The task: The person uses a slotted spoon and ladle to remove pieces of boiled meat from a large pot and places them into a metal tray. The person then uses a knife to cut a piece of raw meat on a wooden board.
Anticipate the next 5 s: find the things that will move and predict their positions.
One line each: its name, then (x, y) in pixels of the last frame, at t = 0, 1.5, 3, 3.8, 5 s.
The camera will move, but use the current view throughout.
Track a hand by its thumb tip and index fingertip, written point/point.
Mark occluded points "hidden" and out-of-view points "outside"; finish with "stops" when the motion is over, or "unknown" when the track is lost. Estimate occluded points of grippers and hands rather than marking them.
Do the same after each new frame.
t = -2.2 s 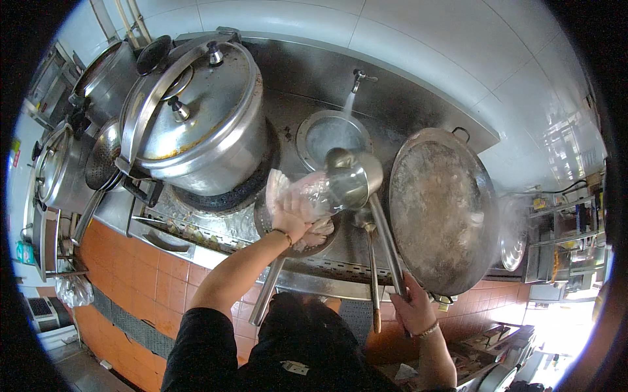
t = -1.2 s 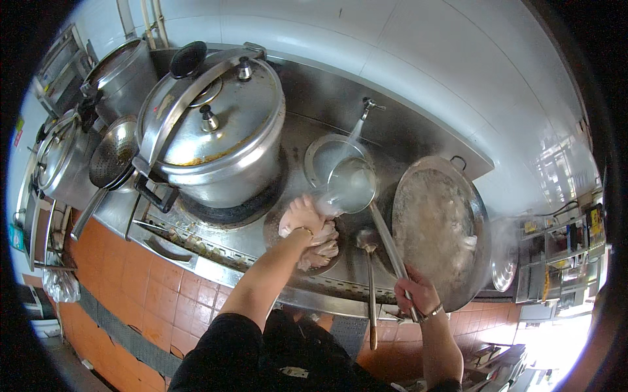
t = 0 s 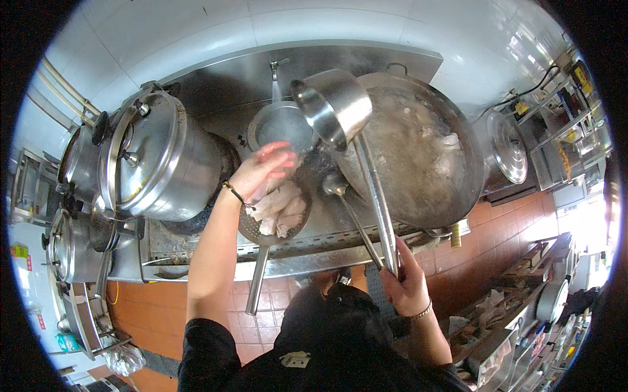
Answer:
steel ladle with deep cup: (334, 110) (458, 138) (485, 305) outside (494, 137)
large perforated steel skimmer: (273, 218) (274, 212) (489, 248) (505, 366) (391, 88)
batch of long boiled pork strips: (276, 207) (280, 198) (526, 271) (500, 387) hidden
left hand: (291, 172)/(286, 154) (259, 282)/(250, 278) (419, 345)/(429, 317) (495, 361)/(501, 354) (357, 149)/(351, 126)
right hand: (385, 274)/(396, 240) (459, 271)/(466, 245) (460, 349)/(460, 328) outside (493, 236)/(501, 217)

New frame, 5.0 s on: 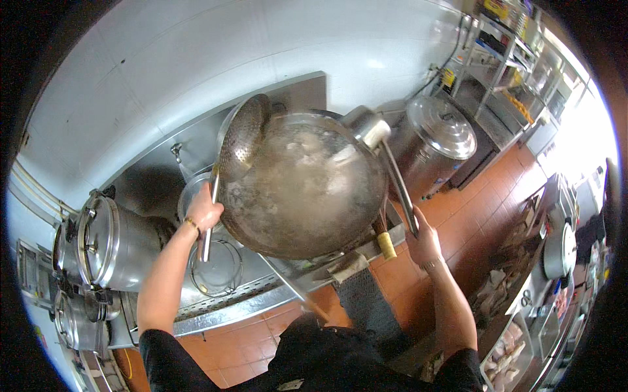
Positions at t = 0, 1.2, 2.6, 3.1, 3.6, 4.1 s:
steel ladle with deep cup: (368, 128) (321, 154) (296, 156) (317, 108) (386, 133) (347, 141)
large perforated steel skimmer: (241, 137) (266, 191) (301, 187) (304, 183) (301, 181) (233, 200)
batch of pale boiled pork chunks: hidden hidden (296, 180) (298, 177) (294, 178) (243, 192)
left hand: (219, 205)/(213, 187) (251, 236)/(248, 243) (309, 217)/(308, 223) (300, 226)/(300, 232) (287, 246)/(285, 250) (251, 290)/(249, 276)
right hand: (411, 234)/(417, 209) (371, 214)/(369, 190) (354, 214)/(349, 183) (391, 207)/(390, 175) (415, 244)/(419, 222) (371, 274)/(381, 245)

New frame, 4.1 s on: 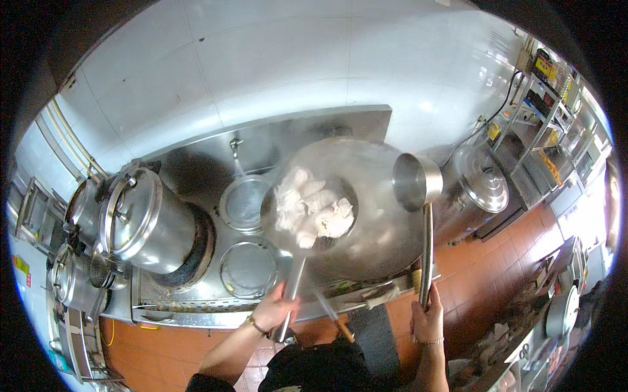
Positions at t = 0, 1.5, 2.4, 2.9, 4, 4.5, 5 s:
steel ladle with deep cup: (418, 182) (236, 205) (245, 240) (241, 203) (238, 217) (239, 210) (246, 216)
large perforated steel skimmer: (314, 214) (239, 260) stops
batch of pale boiled pork chunks: (312, 207) (226, 252) (225, 251) (229, 251) (226, 253) (218, 259) (218, 259)
left hand: (299, 302)/(298, 288) (240, 258)/(227, 252) (266, 270)/(255, 259) (264, 275)/(239, 265) (256, 246)/(249, 240) (219, 252)/(222, 233) (134, 172)/(131, 166)
right hand: (416, 304)/(427, 280) (280, 262)/(274, 261) (303, 321)/(308, 303) (283, 279)/(289, 259) (295, 303)/(299, 279) (294, 317)/(302, 291) (290, 332)/(301, 308)

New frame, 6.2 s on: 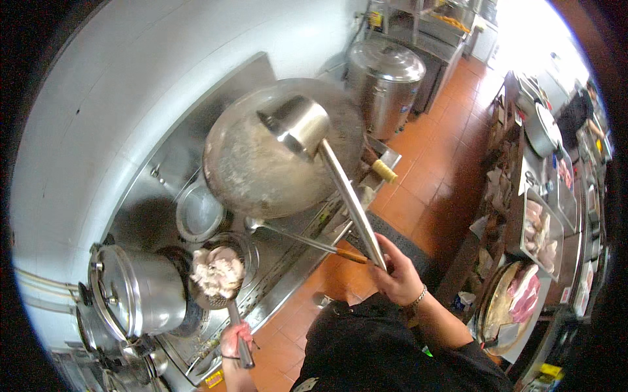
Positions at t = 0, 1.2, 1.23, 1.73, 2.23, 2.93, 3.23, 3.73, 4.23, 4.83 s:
steel ladle with deep cup: (297, 127) (579, 237) (579, 239) (574, 256) (577, 201) (355, 78) (294, 89) (294, 100) (311, 108) (296, 111)
large perforated steel skimmer: (220, 275) (550, 208) (551, 209) (547, 202) (510, 159) (227, 129) (209, 133) (242, 150) (270, 171) (277, 167)
batch of pale boiled pork chunks: (218, 271) (566, 222) (564, 226) (558, 234) hidden hidden hidden hidden hidden hidden
left hand: (243, 326)/(242, 323) (535, 218)/(536, 212) (535, 219)/(536, 212) (530, 211)/(536, 199) (503, 207)/(500, 196) (227, 202)/(217, 190) (209, 185)/(199, 173) (236, 199)/(230, 191) (266, 219)/(262, 217) (288, 210)/(284, 212)
right hand: (375, 270)/(377, 237) (544, 283)/(552, 281) (543, 284)/(551, 282) (539, 298)/(549, 299) (546, 265)/(551, 259) (426, 171)/(423, 148) (367, 132)/(358, 114) (363, 121)/(355, 112) (379, 127)/(375, 123) (370, 131)/(361, 124)

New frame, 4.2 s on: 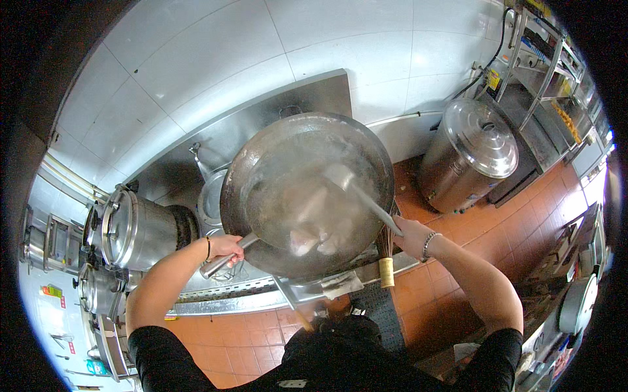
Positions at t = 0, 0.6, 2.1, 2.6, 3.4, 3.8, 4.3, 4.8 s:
steel ladle with deep cup: (339, 176) (316, 177) (357, 187) (349, 178) (338, 124) (375, 145) (331, 182) (313, 206)
large perforated steel skimmer: (280, 211) (285, 211) (297, 227) (317, 203) (301, 170) (289, 167) (248, 206) (194, 231)
batch of thick boiled pork belly pieces: hidden (305, 211) (300, 214) (311, 195) (301, 164) (288, 163) (248, 195) (194, 221)
left hand: (243, 257)/(245, 250) (267, 260)/(262, 259) (240, 264)/(249, 256) (290, 258)/(291, 250) (305, 216)/(302, 223) (293, 228)/(291, 229) (253, 276)/(251, 270) (198, 303)/(198, 294)
right hand: (397, 238)/(399, 229) (378, 242)/(378, 225) (391, 288)/(402, 259) (373, 268)/(385, 250) (373, 235)/(383, 206) (398, 269)/(413, 241) (385, 256)/(388, 225) (358, 285)/(365, 258)

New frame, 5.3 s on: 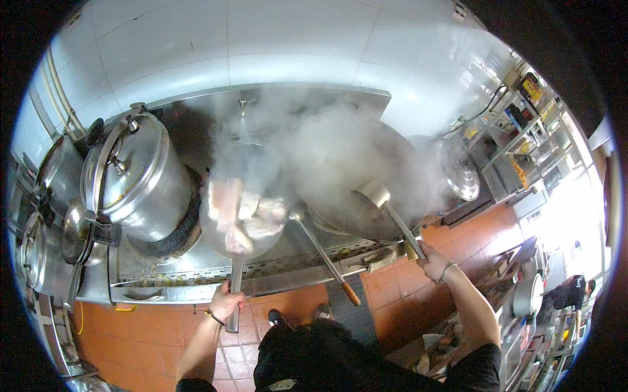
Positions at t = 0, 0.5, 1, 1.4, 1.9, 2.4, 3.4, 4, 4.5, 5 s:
steel ladle with deep cup: (372, 195) (325, 181) (301, 144) (241, 193) (231, 211) (228, 207) (238, 163) (250, 187) (271, 192) (244, 158)
large perforated steel skimmer: (243, 220) (237, 228) (237, 227) (230, 238) (220, 238) (214, 236) (231, 234) (234, 227) stops
batch of thick boiled pork belly pieces: (243, 213) (237, 221) (236, 220) (233, 229) (226, 229) (224, 229) (239, 228) (249, 227) (241, 221) (242, 220)
left hand: (242, 296)/(239, 287) (246, 290)/(245, 287) (247, 301)/(244, 293) (252, 296)/(248, 293) (241, 297)/(237, 288) (233, 298)/(233, 290) (236, 304)/(234, 302) (251, 213)/(231, 198) (273, 251)/(265, 232) (225, 218)/(221, 221)
right hand: (418, 261)/(418, 241) (378, 240)/(379, 243) (368, 229)/(363, 232) (323, 260)/(313, 260) (300, 280)/(297, 267) (303, 285)/(302, 258) (280, 206)/(273, 209) (326, 256)/(317, 244) (342, 271)/(339, 248) (266, 204)/(269, 199)

